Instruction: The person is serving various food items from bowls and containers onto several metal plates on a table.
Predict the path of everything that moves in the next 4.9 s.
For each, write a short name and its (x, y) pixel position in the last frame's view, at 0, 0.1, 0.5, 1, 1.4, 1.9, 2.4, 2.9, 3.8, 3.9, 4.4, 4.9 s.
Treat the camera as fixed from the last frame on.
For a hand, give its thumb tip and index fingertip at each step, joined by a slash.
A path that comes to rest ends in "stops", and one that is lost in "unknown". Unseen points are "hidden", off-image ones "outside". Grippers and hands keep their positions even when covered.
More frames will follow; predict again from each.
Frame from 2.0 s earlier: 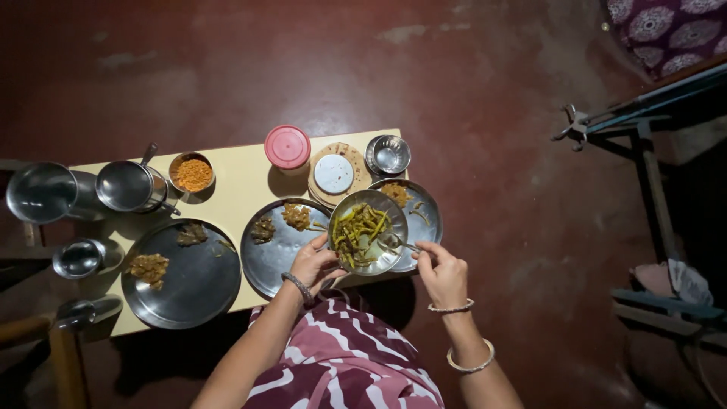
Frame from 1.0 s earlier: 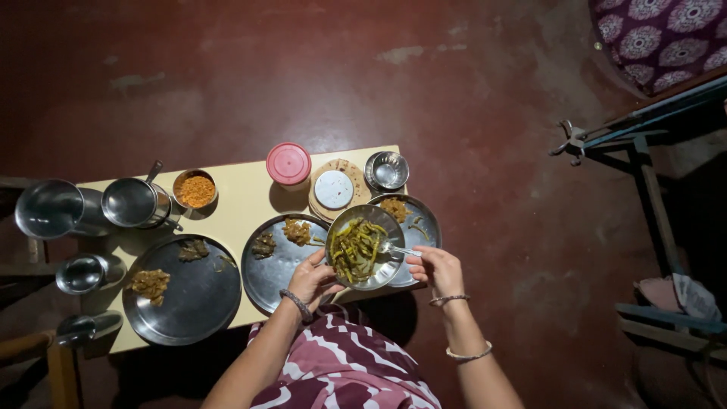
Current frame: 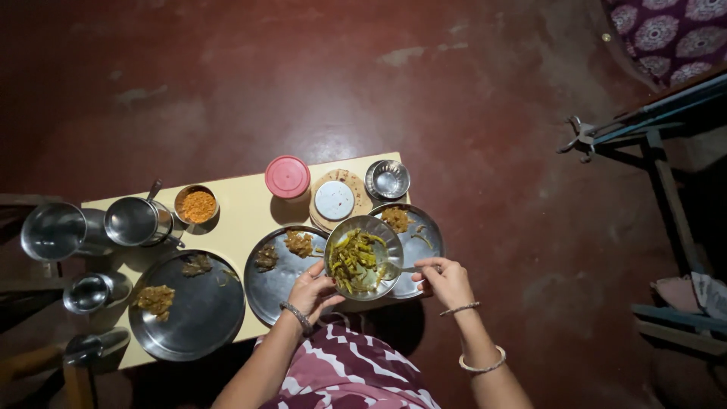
steel bowl of green chilies: (363, 258) (363, 259) (363, 256) (373, 254) (392, 255) (392, 246) (385, 246) (357, 248) (270, 273) (261, 277) (206, 294) (176, 299)
steel spoon: (401, 269) (396, 273) (404, 264) (448, 244) (458, 244) (457, 235) (462, 234) (375, 261) (300, 277) (295, 279) (235, 297) (211, 300)
left hand: (333, 280)/(336, 257) (332, 280)/(336, 258) (331, 278)/(335, 257) (336, 276)/(342, 256) (349, 279)/(353, 260) (349, 276)/(351, 255) (348, 273)/(350, 254) (336, 277)/(340, 256) (278, 304)/(278, 285) (272, 308)/(272, 289) (234, 319)/(233, 299) (210, 321)/(211, 301)
right hand: (426, 266)/(416, 264) (423, 267)/(412, 267) (432, 263)/(421, 261) (476, 254)/(465, 248) (471, 255)/(465, 251) (460, 246)/(462, 241) (478, 256)/(473, 247) (409, 260)/(402, 255) (354, 278)/(354, 252) (351, 281)/(349, 255) (289, 305)/(293, 289) (269, 302)/(275, 285)

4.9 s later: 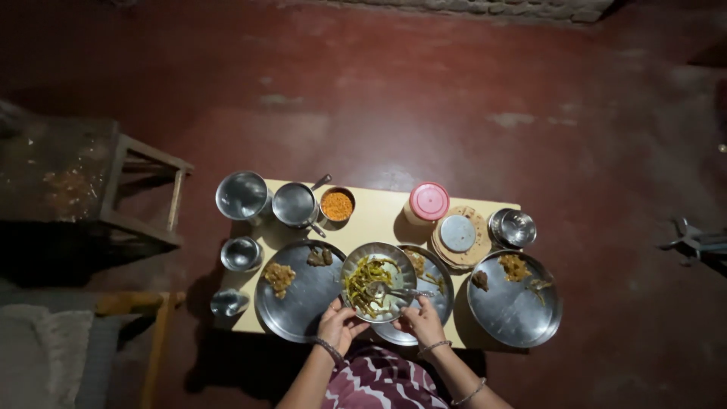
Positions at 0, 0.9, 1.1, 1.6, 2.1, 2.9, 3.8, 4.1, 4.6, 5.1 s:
steel bowl of green chilies: (378, 282) (382, 251) (386, 239) (387, 221) stops
steel spoon: (396, 292) (398, 257) (404, 246) (404, 225) stops
small steel bowl of orange snack: (336, 204) (336, 204) (336, 204) (336, 204) (336, 204) (336, 204) (344, 208) (344, 206) (351, 204) (361, 223)
left hand: (353, 311)/(354, 293) (365, 283)/(365, 271) (369, 271)/(368, 259) (372, 253)/(365, 242) (369, 250)/(364, 240) (363, 251)/(358, 243) (358, 240)/(342, 233) (356, 235)/(340, 226) (364, 236)/(348, 226) (342, 238)/(354, 230)
right hand: (403, 309)/(406, 295) (410, 276)/(413, 265) (411, 265)/(413, 256) (409, 246)/(411, 238) (407, 241)/(410, 246) (416, 243)/(421, 245) (365, 213)/(368, 207) (358, 211)/(364, 203) (369, 213)/(374, 201) (381, 236)/(387, 222)

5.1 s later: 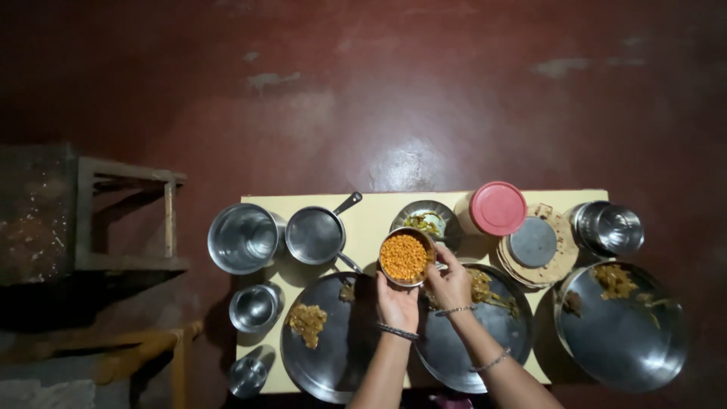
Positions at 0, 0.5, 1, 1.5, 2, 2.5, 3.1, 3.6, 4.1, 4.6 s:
small steel bowl of orange snack: (406, 257) (410, 333) (435, 388) (436, 390) (436, 400) (432, 396) (403, 408) (378, 403) (372, 385) (371, 378)
left hand: (378, 274)/(390, 258) (367, 315)/(401, 297) (390, 362)/(422, 345) (394, 368)/(422, 355) (396, 377)/(416, 362) (391, 373)/(410, 358) (371, 383)/(385, 372) (354, 379)/(368, 372) (354, 362)/(366, 356) (353, 356)/(368, 352)
right hand: (431, 266)/(436, 246) (440, 335)/(440, 307) (478, 378)/(473, 357) outside/(431, 394) outside/(413, 389) outside/(408, 385) (398, 405)/(388, 388) (378, 401)/(370, 382) (376, 380)/(369, 362) (372, 382)/(365, 365)

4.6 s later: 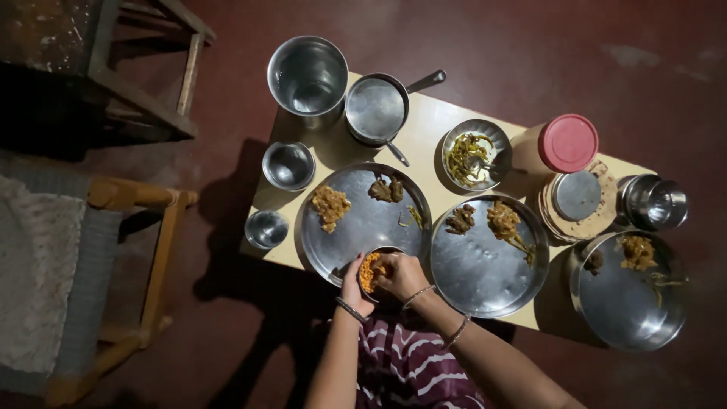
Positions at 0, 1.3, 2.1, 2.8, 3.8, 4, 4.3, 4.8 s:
small steel bowl of orange snack: (382, 274) (368, 278) (363, 291) (363, 281) (372, 277) (372, 277) (370, 276) (357, 283)
left hand: (361, 255)/(377, 255) (342, 262)/(364, 257) (334, 276)/(353, 269) (335, 267)/(355, 260) (346, 262)/(363, 260) (345, 262)/(363, 260) (343, 262)/(363, 259) (326, 270)/(338, 263)
right hand: (378, 280)/(375, 264) (398, 265)/(394, 256) (405, 269)/(396, 260) (396, 259)/(393, 253) (362, 287)/(357, 276) (360, 286)/(357, 277) (365, 283)/(361, 276) (401, 258)/(398, 252)

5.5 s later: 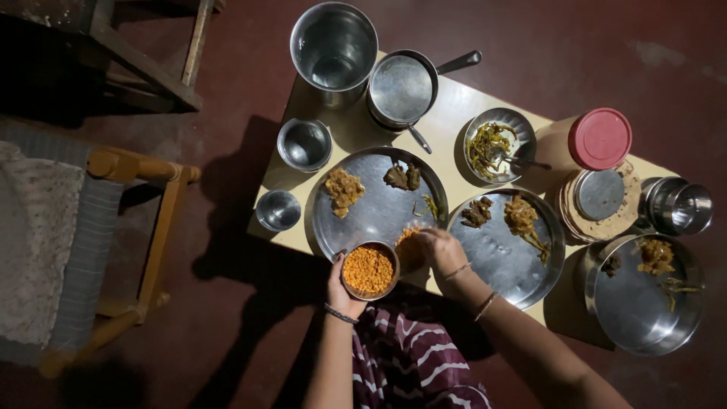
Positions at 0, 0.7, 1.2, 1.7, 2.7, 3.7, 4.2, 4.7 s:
small steel bowl of orange snack: (369, 270) (372, 269) (373, 270) (381, 270) (429, 282) (443, 292) (442, 297) (410, 305)
left hand: (340, 255)/(356, 245) (341, 255)/(362, 247) (342, 255)/(363, 247) (354, 255)/(374, 248) (405, 261)/(424, 258) (422, 268)/(443, 270) (422, 269)/(440, 272) (390, 279)/(409, 278)
right hand: (426, 239)/(419, 233) (425, 247)/(417, 238) (421, 243)/(413, 238) (385, 284)/(381, 262) (427, 288)/(425, 276) (450, 296)/(450, 287) (446, 300)/(444, 288) (449, 280)/(447, 272)

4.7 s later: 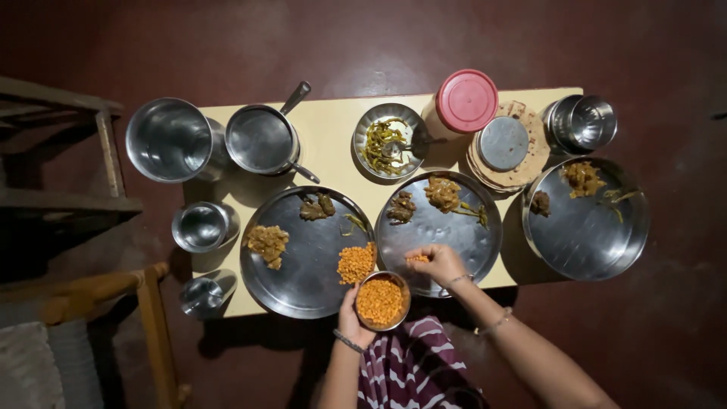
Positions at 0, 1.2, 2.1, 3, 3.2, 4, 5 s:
small steel bowl of orange snack: (382, 301) (382, 304) (396, 292) (383, 301) (383, 299) (380, 276) (376, 274)
left hand: (354, 285)/(374, 277) (353, 290)/(376, 281) (367, 279)/(386, 271) (353, 289)/(374, 279) (351, 288)/(373, 277) (349, 268)/(364, 258) (344, 265)/(363, 253)
right hand: (411, 264)/(407, 257) (414, 252)/(411, 245) (389, 301)/(386, 294) (401, 254)/(396, 248) (399, 256)/(393, 249) (374, 290)/(361, 262) (384, 273)/(382, 266)

